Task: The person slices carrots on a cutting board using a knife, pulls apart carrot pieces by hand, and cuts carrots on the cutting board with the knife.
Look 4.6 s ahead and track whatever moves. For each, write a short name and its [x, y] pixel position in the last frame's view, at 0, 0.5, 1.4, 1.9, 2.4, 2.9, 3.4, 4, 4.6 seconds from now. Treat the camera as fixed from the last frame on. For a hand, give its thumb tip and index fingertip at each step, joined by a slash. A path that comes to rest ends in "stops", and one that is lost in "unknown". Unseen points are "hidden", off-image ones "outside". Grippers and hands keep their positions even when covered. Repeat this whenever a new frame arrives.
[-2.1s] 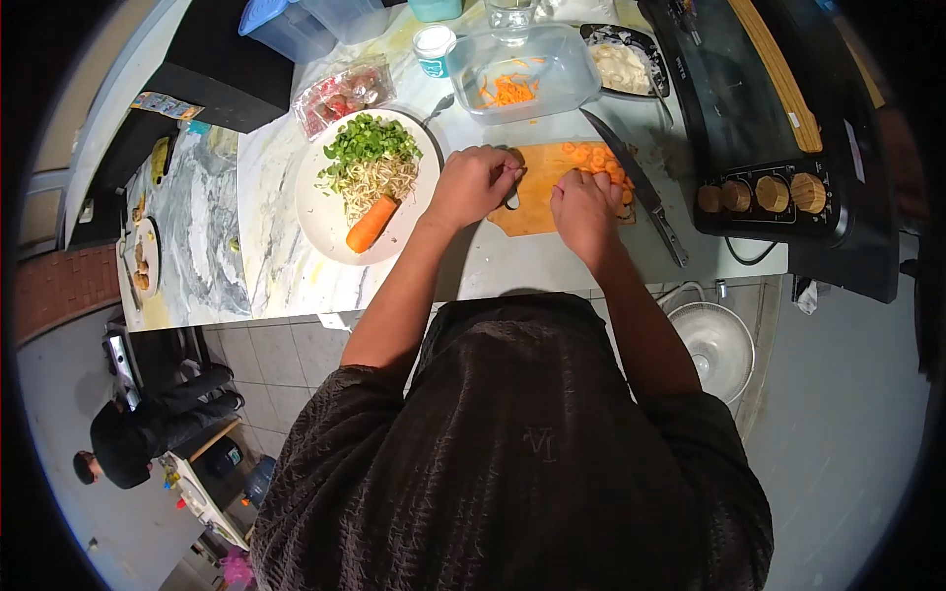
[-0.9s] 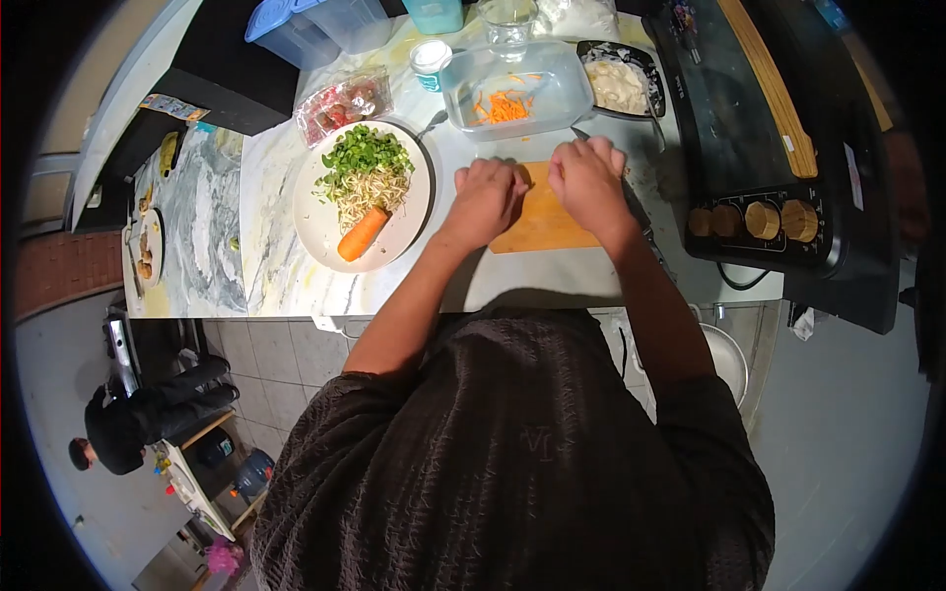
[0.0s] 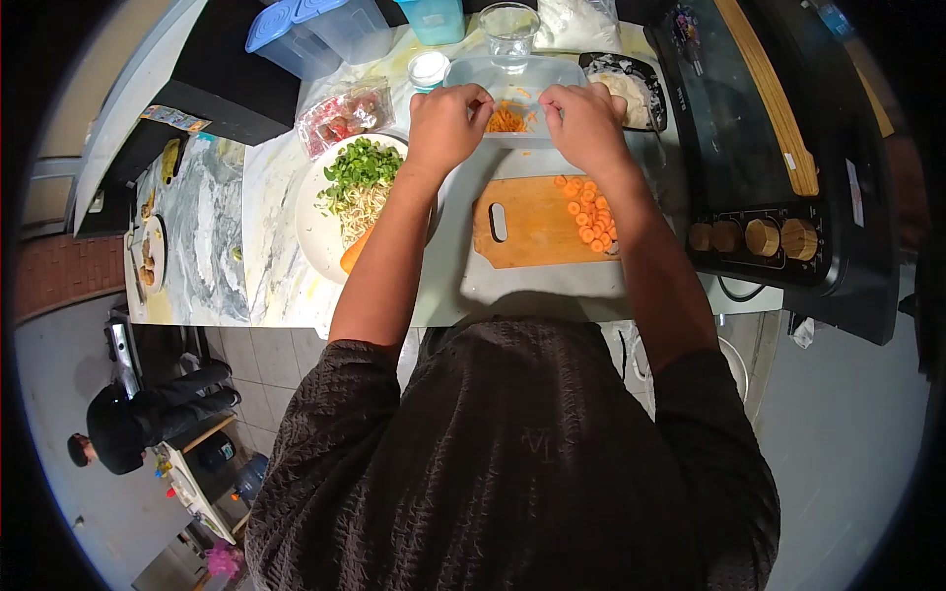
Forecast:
kitchen knife with black handle: [631, 218] [631, 218] [624, 207] [618, 212] [609, 235] [616, 236] [615, 239] [546, 255] [582, 250]
round carrot slice: hidden hidden hidden hidden hidden [571, 188] [558, 194] [470, 202] [538, 220]
left hand: [489, 107]/[483, 104] [515, 137]/[510, 130] [558, 183]/[553, 177] [535, 212]/[524, 207] [536, 214]/[525, 208] [570, 197]/[564, 180] [554, 199]/[542, 190] [472, 205]/[457, 209] [535, 220]/[528, 217]
right hand: [546, 109]/[548, 105] [603, 175]/[607, 172] [640, 265]/[656, 255] [636, 274]/[639, 273] [618, 294]/[622, 298] [624, 299]/[627, 303] [618, 301]/[621, 305] [570, 306]/[578, 311] [599, 308]/[603, 319]

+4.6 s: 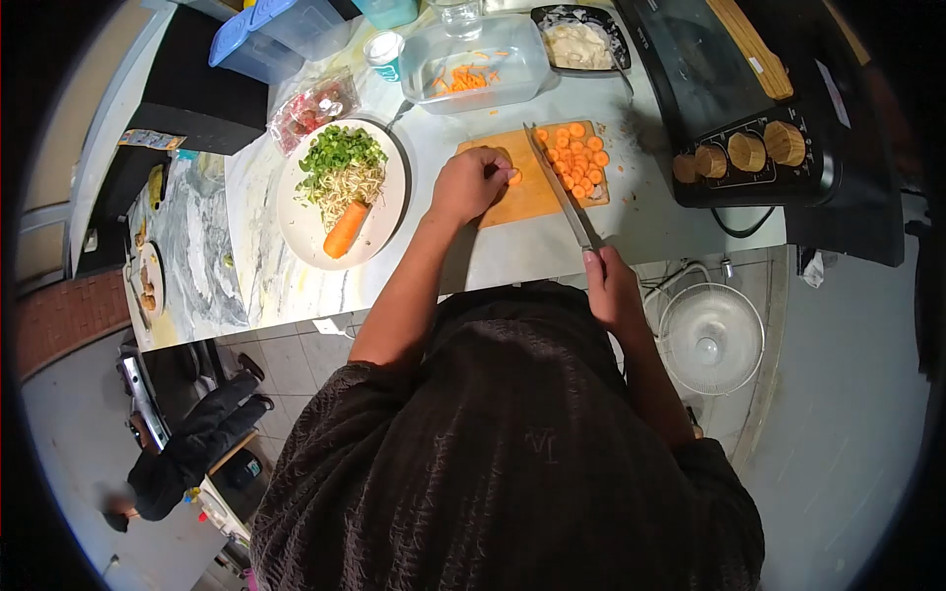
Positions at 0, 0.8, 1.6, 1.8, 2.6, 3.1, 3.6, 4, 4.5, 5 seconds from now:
kitchen knife with black handle: [563, 198] [531, 194] [530, 194] [530, 193] [556, 184] [543, 188] [535, 187] stops
round carrot slice: [514, 182] [510, 180] [509, 180] [502, 205] stops
left hand: [510, 174]/[503, 173] [501, 152]/[487, 168] [505, 155]/[487, 172] [506, 154]/[489, 171] [515, 179]/[511, 168] [507, 176]/[498, 184] [511, 176]/[504, 192] stops
right hand: [590, 254]/[597, 266] [560, 244]/[569, 250] [551, 242]/[568, 253] [551, 243]/[569, 254] [576, 239]/[589, 253] [564, 241]/[577, 253] [551, 243]/[564, 254] [548, 239]/[563, 252] stops

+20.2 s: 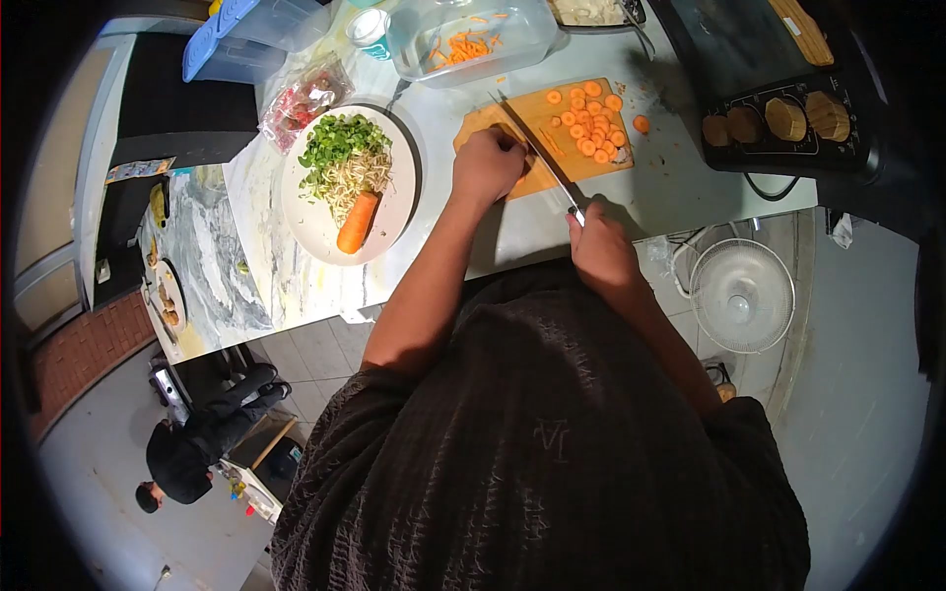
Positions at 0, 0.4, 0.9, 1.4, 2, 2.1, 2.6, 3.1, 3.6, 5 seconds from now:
kitchen knife with black handle: [547, 161] [553, 168] [566, 167] [573, 168] [680, 167] [687, 171] [698, 172] [659, 155] [607, 143] [559, 166]
round carrot slice: hidden [518, 178] [518, 178] hidden hidden hidden hidden hidden hidden [522, 152]
left hand: [521, 147]/[510, 157] [523, 147]/[521, 154] [531, 146]/[498, 151] [522, 115]/[494, 131] [618, 125]/[617, 108] [626, 128]/[633, 111] [638, 134]/[636, 118] [591, 129]/[572, 111] [522, 138]/[512, 128] [522, 156]/[511, 158]
right hand: [569, 219]/[590, 221] [585, 219]/[603, 225] [596, 212]/[614, 218] [604, 213]/[621, 220] [691, 229]/[689, 243] [696, 234]/[693, 248] [709, 230]/[706, 243] [675, 206]/[679, 224] [641, 198]/[652, 218] [593, 213]/[604, 225]

